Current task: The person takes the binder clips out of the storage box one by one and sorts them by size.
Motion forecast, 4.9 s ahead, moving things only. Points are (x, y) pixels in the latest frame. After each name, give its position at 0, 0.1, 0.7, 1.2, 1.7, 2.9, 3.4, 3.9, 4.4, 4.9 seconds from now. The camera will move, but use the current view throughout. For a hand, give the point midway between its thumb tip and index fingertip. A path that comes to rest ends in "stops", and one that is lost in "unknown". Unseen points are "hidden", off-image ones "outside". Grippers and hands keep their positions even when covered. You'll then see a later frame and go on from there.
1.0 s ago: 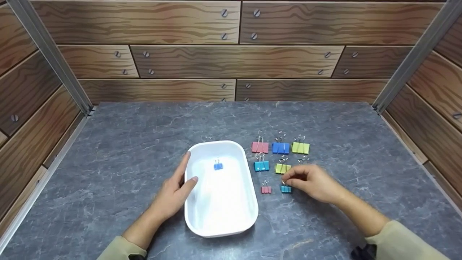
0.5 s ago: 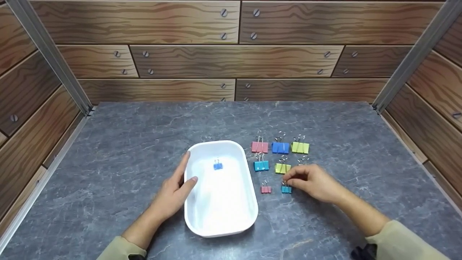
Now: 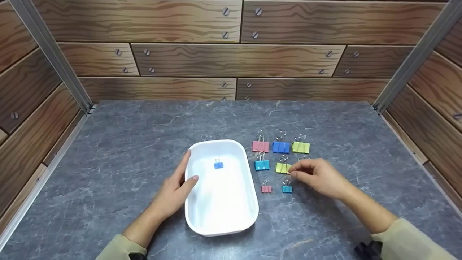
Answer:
small blue binder clip: (219, 165) (219, 165) (219, 165) (219, 165) (219, 165) (216, 169) (219, 173) (218, 162) (252, 156) (293, 174)
right hand: (295, 176) (295, 174) (273, 162) (239, 154) (227, 157) (221, 168) (224, 171) (226, 161) (260, 156) (299, 171)

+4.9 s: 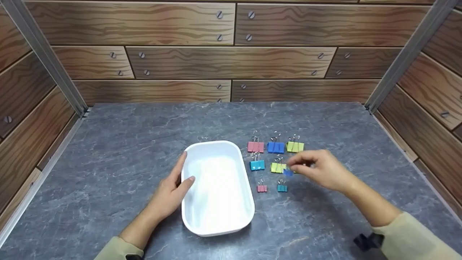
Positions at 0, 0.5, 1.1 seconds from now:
small blue binder clip: (288, 173) (302, 184) (302, 188)
right hand: (294, 170) (305, 180) (304, 183)

